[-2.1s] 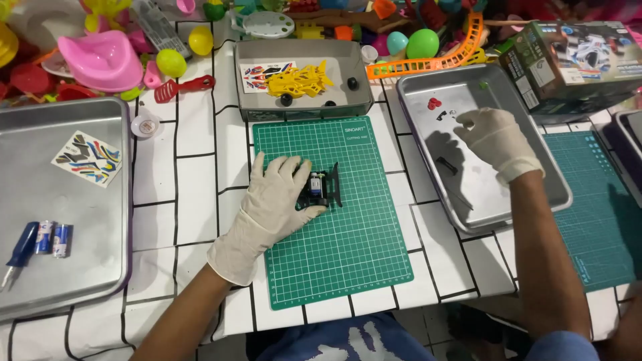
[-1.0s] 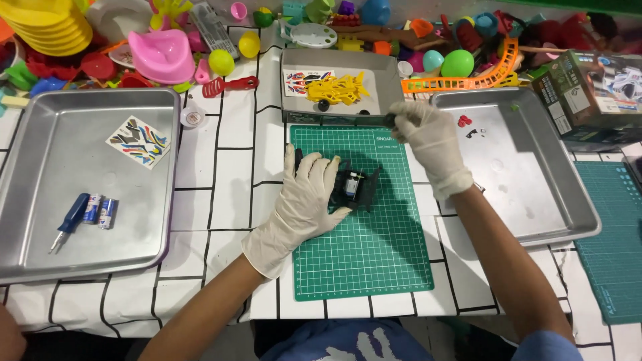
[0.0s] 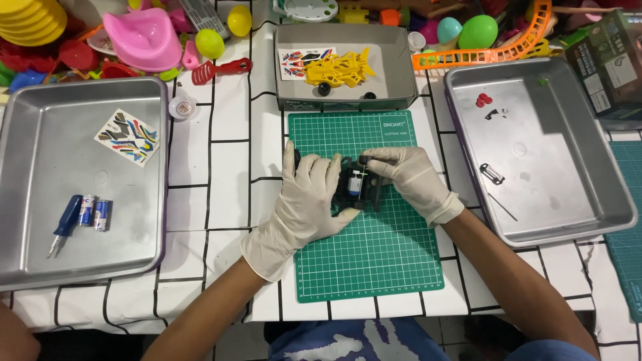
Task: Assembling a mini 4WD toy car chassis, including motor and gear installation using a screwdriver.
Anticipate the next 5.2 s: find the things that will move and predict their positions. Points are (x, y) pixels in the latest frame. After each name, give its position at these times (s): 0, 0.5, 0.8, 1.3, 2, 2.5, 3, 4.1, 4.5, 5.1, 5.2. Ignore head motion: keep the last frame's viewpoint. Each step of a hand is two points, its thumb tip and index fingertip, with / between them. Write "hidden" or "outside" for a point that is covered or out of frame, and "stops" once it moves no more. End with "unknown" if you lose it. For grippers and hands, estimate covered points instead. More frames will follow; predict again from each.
black toy car chassis with motor: (349, 185) (347, 186) (346, 186) (344, 186) (338, 185) (339, 185) (344, 185) (349, 200) stops
small black wheel: (323, 89) (323, 89) (323, 89) (323, 89) (323, 89) (323, 89) (323, 89) (318, 75) (382, 64) hidden hidden
left hand: (357, 205)/(340, 155) (352, 206)/(339, 155) (350, 209)/(337, 157) (351, 211)/(335, 160) (345, 216)/(329, 158) (340, 210)/(329, 161) (343, 209)/(328, 161) (340, 214)/(316, 156) (343, 213)/(315, 159) (345, 209)/(322, 158) (345, 211)/(323, 159)
right hand: (366, 163)/(362, 152) (365, 164)/(362, 153) (361, 166)/(359, 156) (357, 168)/(358, 159) (345, 223)/(351, 159) (348, 218)/(349, 163) (360, 206)/(370, 143) (305, 87)/(314, 81) (383, 80)/(363, 76) (513, 208)/(510, 212) (503, 212)/(505, 207)

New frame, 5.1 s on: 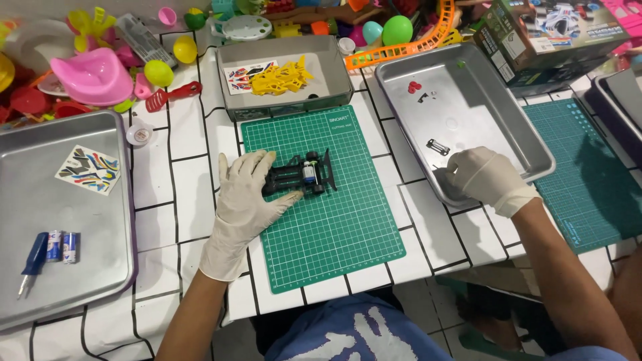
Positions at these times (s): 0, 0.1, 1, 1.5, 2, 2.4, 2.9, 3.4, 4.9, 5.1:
black toy car chassis with motor: (296, 176) (296, 176) (296, 176) (296, 176) (296, 176) (296, 176) (296, 176) (283, 177) (302, 166) (299, 164)
small black wheel: (312, 156) (312, 156) hidden hidden hidden hidden hidden (311, 156) (299, 143) (291, 142)
small black wheel: hidden hidden (315, 139) (303, 146) (301, 149) (299, 150) (293, 154) (350, 128) hidden (338, 190)
thin metal axle rod: hidden hidden hidden hidden (300, 159) (301, 162) hidden hidden (305, 195) (327, 190)
left hand: (302, 195)/(274, 153) (303, 198)/(275, 154) (280, 141)/(287, 127) (286, 157)/(293, 145) (292, 163)/(294, 155) (293, 166)/(296, 162) (293, 167)/(294, 163) (269, 215)/(261, 153) (311, 214)/(283, 176) (308, 221)/(285, 177)
right hand: (454, 172)/(454, 176) (448, 177)/(450, 173) (310, 147)/(312, 122) (306, 153)/(307, 145) (305, 151)/(301, 149) (302, 152)/(300, 150) (291, 160)/(293, 154) (350, 137)/(352, 115) (321, 204)/(315, 189) (324, 196)/(324, 181)

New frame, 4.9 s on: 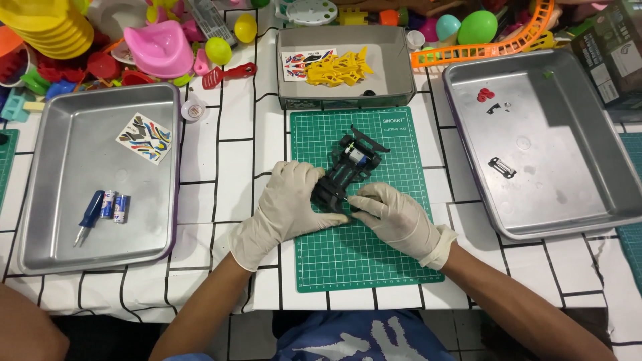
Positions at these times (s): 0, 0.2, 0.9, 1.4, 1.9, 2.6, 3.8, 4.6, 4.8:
black toy car chassis with motor: (347, 171) (344, 168) (374, 173) (374, 173) (375, 173) (375, 174) (380, 156) stops
small black wheel: hidden (380, 202) (386, 161) (385, 160) (387, 158) (388, 158) (385, 135) stops
thin metal axle rod: (343, 199) (366, 196) hidden hidden hidden hidden hidden hidden hidden
left hand: (346, 221)/(324, 175) (343, 227)/(326, 177) (377, 175)/(374, 168) (374, 174)/(373, 167) (373, 175)/(373, 168) (372, 176)/(370, 166) (386, 161)/(380, 149) stops
right hand: (359, 212)/(356, 195) (364, 203)/(366, 188) (392, 163)/(385, 154) (390, 161)/(385, 155) (389, 161)/(386, 152) (392, 160)/(390, 149) (389, 134)/(385, 130) (390, 139)/(384, 137) (389, 140)/(384, 136)

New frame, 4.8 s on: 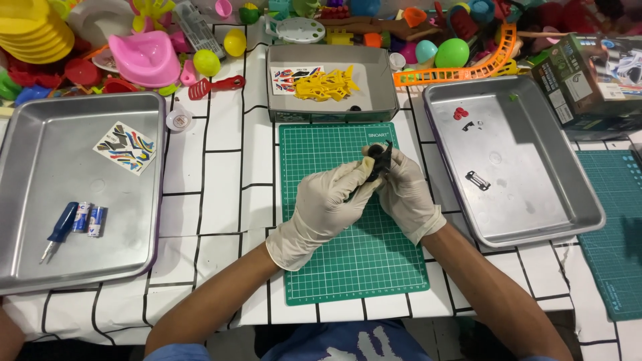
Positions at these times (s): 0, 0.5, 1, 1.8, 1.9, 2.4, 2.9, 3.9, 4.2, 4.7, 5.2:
black toy car chassis with motor: (373, 170) (367, 171) (340, 174) (318, 180) (317, 178) (315, 175) (315, 173) (323, 173) stops
small black wheel: (375, 150) (373, 150) (332, 145) (307, 150) (304, 149) (297, 148) stops
small black wheel: (354, 108) (354, 108) (354, 108) (354, 108) (354, 108) (354, 108) (349, 120) (340, 141) (341, 141) (339, 143) (336, 144)
left hand: (375, 174)/(373, 164) (379, 180)/(369, 153) (370, 180)/(348, 149) (331, 173)/(327, 152) (328, 175)/(326, 152) (324, 168)/(323, 147) (323, 171)/(321, 151) (303, 144)/(305, 149) (309, 146)/(302, 142) (310, 149)/(297, 140) (308, 150)/(303, 143)
right hand: (378, 153)/(373, 149) (376, 151)/(370, 147) (402, 153)/(397, 137) (281, 107)/(279, 103) (295, 112)/(292, 106) (352, 107)/(363, 86) (344, 118)/(345, 110) (342, 144)/(339, 142) (341, 141)/(340, 141) (336, 146)/(340, 144) (330, 147)/(333, 141)

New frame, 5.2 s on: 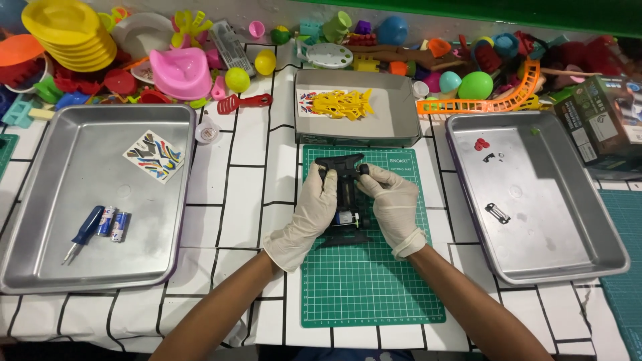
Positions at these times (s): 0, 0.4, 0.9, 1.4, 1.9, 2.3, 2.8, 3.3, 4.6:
black toy car chassis with motor: (345, 199) (344, 198) (343, 200) (351, 195) (343, 164) (339, 167) (340, 167) (342, 167) (360, 195)
small black wheel: (363, 169) (363, 169) (364, 172) (366, 165) (354, 175) (349, 180) (348, 180) (349, 181) hidden
left hand: (333, 171)/(328, 164) (331, 170)/(332, 171) (334, 170)/(338, 177) (343, 167)/(348, 170) (337, 167)/(337, 162) (338, 172)/(330, 171) (338, 173)/(331, 176) (338, 174)/(330, 178) (342, 215)/(343, 163)
right hand: (359, 172)/(362, 167) (358, 173)/(363, 164) (357, 179)/(363, 167) (358, 170)/(362, 161) (334, 189)/(360, 135) (331, 193)/(354, 134) (331, 194)/(353, 137) (330, 196)/(351, 142) (494, 212)/(505, 214)

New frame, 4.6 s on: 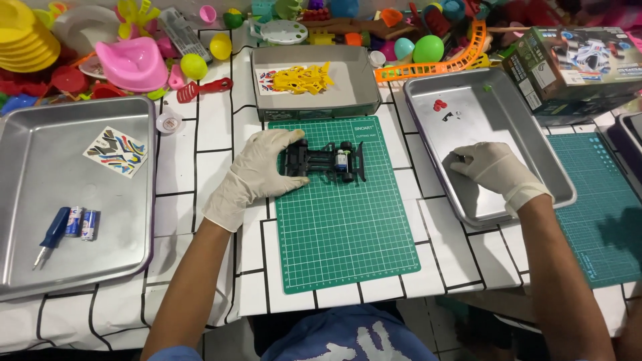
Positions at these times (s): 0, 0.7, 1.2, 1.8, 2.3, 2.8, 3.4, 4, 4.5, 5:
black toy car chassis with motor: (323, 161) (317, 164) (300, 165) (303, 165) (316, 166) (316, 164) (312, 170) stops
yellow toy car body shell: (302, 79) (302, 79) (302, 79) (302, 79) (302, 79) (302, 79) (290, 81) (322, 120) (316, 164) (314, 166)
small black wheel: (345, 146) (337, 147) hidden hidden (337, 148) (337, 146) (332, 152) (334, 155) hidden hidden
black slotted plastic bracket: (463, 159) (377, 145) (302, 160) (309, 163) (316, 166) (317, 163) (307, 171) (305, 172) hidden hidden
left hand: (308, 183)/(303, 133) (301, 192)/(295, 141) (303, 191)/(291, 142) (302, 192)/(295, 142) (300, 196)/(295, 141) (302, 195)/(294, 139) (302, 198)/(293, 146) (294, 199)/(282, 143) (294, 200)/(284, 146) (298, 195)/(295, 148)
right hand: (452, 164)/(463, 165) (368, 161)/(368, 134) (308, 177)/(306, 158) (313, 181)/(310, 155) (444, 114)/(448, 103) (443, 124)/(445, 118) (309, 96)/(300, 64) (341, 130)/(329, 109) (347, 171)/(332, 154) (351, 151)/(352, 131)

